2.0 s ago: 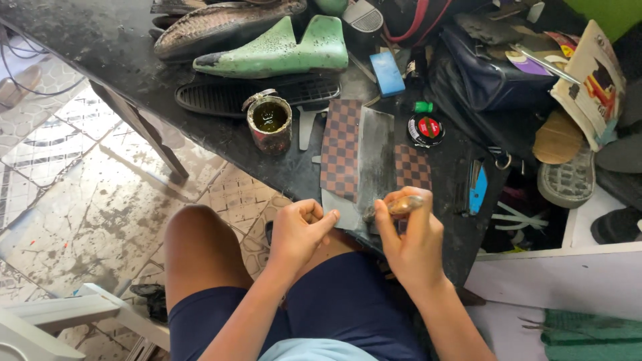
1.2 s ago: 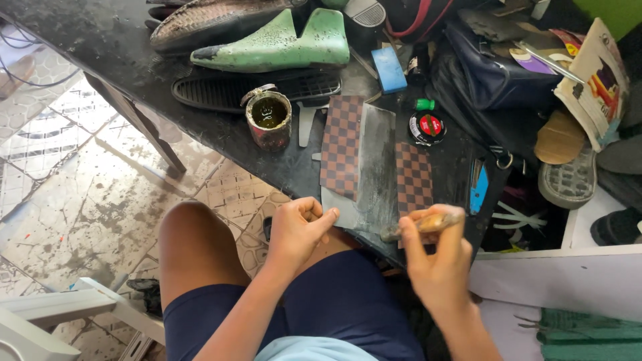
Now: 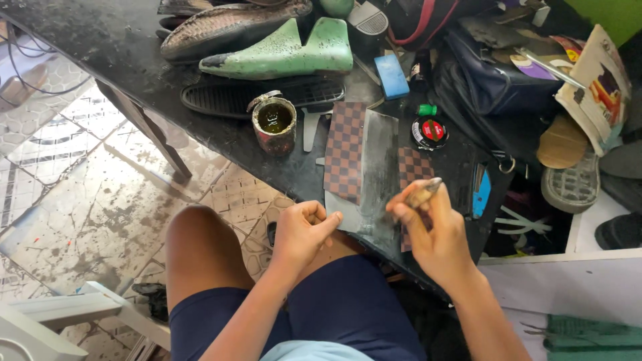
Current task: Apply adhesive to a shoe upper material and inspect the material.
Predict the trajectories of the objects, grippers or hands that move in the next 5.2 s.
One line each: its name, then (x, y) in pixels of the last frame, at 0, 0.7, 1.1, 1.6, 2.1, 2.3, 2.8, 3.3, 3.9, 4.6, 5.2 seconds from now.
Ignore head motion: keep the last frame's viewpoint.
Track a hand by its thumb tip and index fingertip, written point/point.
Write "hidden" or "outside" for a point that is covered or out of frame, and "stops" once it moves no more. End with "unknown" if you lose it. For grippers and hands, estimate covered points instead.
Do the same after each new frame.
wooden-handled glue brush: (415, 199) (385, 193) (382, 189) (374, 210) (435, 191) (399, 211) (403, 152) (404, 209) (408, 226) (408, 119) (395, 178)
right hand: (397, 208)/(406, 198) (377, 199)/(381, 189) (376, 200)/(378, 189) (371, 216)/(373, 206) (433, 189)/(431, 182) (393, 217)/(392, 206) (392, 163)/(394, 154) (396, 216)/(396, 206) (401, 229)/(401, 219) (396, 127)/(402, 120) (382, 193)/(383, 189)

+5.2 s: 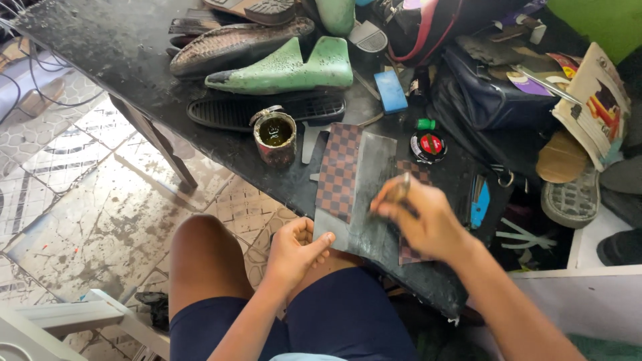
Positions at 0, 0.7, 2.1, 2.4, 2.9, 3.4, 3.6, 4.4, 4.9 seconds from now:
wooden-handled glue brush: (394, 195) (424, 128) (425, 107) (389, 167) (470, 92) (460, 137) (454, 132) (443, 137) (453, 136)
brown checkered strip: (339, 170) (339, 170) (339, 170) (339, 170) (339, 170) (339, 170) (339, 170) (344, 176) (310, 29)
left hand: (333, 235)/(325, 241) (332, 235)/(324, 241) (331, 235)/(323, 240) (330, 234)/(323, 241) (332, 238)/(318, 243) (326, 230)/(305, 238) (338, 216)/(323, 194) (343, 212)/(342, 211) (310, 41)/(311, 42)
right hand: (381, 209)/(383, 205) (409, 138)/(412, 128) (410, 119)/(416, 108) (379, 188)/(379, 179) (455, 88)/(468, 84) (457, 131)/(465, 128) (452, 129)/(459, 126) (442, 131)/(446, 128) (454, 130)/(456, 131)

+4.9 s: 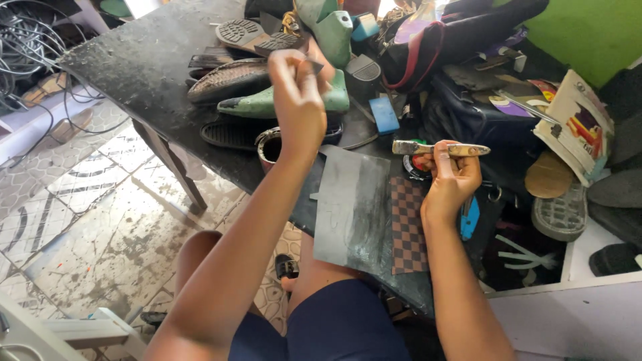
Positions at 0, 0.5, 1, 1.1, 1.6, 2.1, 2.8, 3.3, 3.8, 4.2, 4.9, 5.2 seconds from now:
wooden-handled glue brush: (440, 148) (448, 147) (329, 117) (284, 121) (268, 125) (294, 115) (338, 144) (367, 163) (338, 162) (348, 152) (334, 174) (341, 131)
brown checkered strip: (306, 58) (376, 108) (345, 110) (331, 110) stops
left hand: (308, 68)/(308, 68) (356, 138)/(364, 120) (289, 168)/(233, 153) (295, 169)/(241, 153) (291, 171)/(251, 156) (290, 172)/(254, 154) (285, 176)/(246, 159) (318, 233)/(313, 220) stops
right hand: (440, 142)/(443, 144) (450, 142)/(452, 142) (334, 116)/(345, 106) (282, 117)/(292, 110) (261, 129)/(275, 119) (283, 104)/(298, 100) outside (367, 158)/(371, 149) (336, 164)/(338, 153) (340, 165)/(345, 153) (332, 175)/(333, 161) (336, 142)/(342, 130)

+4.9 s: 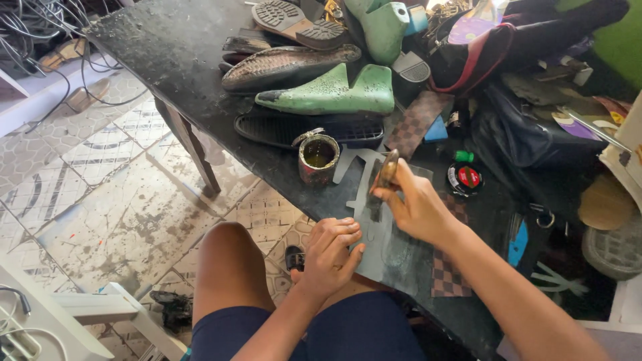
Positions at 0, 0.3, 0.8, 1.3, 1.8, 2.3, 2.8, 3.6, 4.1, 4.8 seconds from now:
wooden-handled glue brush: (383, 180) (393, 133) (380, 158) (385, 130) (378, 149) (400, 127) (397, 154) (429, 80) (318, 132) (332, 121)
right hand: (380, 181)/(384, 167) (386, 145)/(394, 133) (379, 157)/(386, 145) (377, 146)/(386, 134) (375, 153)/(382, 140) (392, 143)/(401, 130) (393, 161)/(403, 147) (404, 98)/(413, 83) (307, 144)/(322, 141) (321, 121)/(337, 121)

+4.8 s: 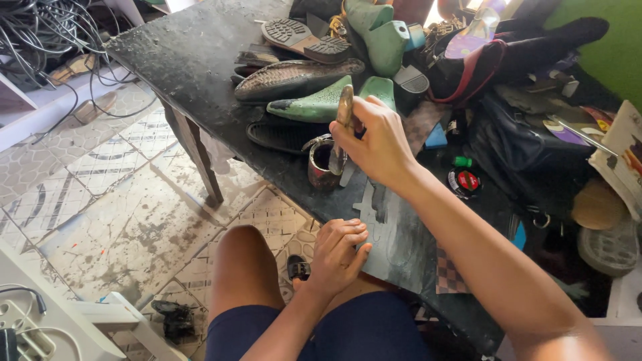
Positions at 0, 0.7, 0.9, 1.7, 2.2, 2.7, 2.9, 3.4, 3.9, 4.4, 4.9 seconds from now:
wooden-handled glue brush: (342, 125) (501, 26) (521, 62) (405, 205) (405, 212) (418, 143) (409, 170) (411, 139) (398, 158) (379, 179) (382, 154)
right hand: (332, 126)/(347, 126) (564, 4)/(546, 24) (522, 67)/(518, 73) (396, 212)/(398, 204) (398, 215)/(400, 208) (409, 152)/(416, 147) (403, 170)/(408, 164) (401, 152)/(409, 145) (388, 171)/(393, 166) (374, 182)/(378, 174) (373, 171)/(380, 163)

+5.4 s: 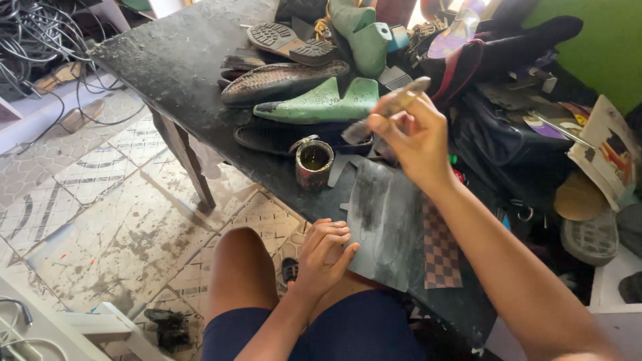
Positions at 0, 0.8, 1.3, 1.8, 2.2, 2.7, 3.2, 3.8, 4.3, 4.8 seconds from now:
wooden-handled glue brush: (387, 108) (337, 100) (323, 125) (379, 148) (427, 167) (417, 178) (380, 199) (375, 209) (379, 174) (371, 172)
left hand: (357, 245)/(347, 240) (358, 246)/(348, 240) (358, 244)/(348, 239) (353, 245)/(345, 236) (350, 256)/(336, 251) (370, 245)/(368, 256) (370, 248)/(368, 259) (371, 252)/(369, 259) stops
right hand: (370, 121)/(374, 115) (329, 97)/(340, 94) (334, 105)/(334, 111) outside (437, 162)/(423, 164) (418, 175)/(410, 177) (376, 209)/(375, 203) (372, 216)/(372, 208) (371, 186)/(375, 179) (365, 186)/(367, 178)

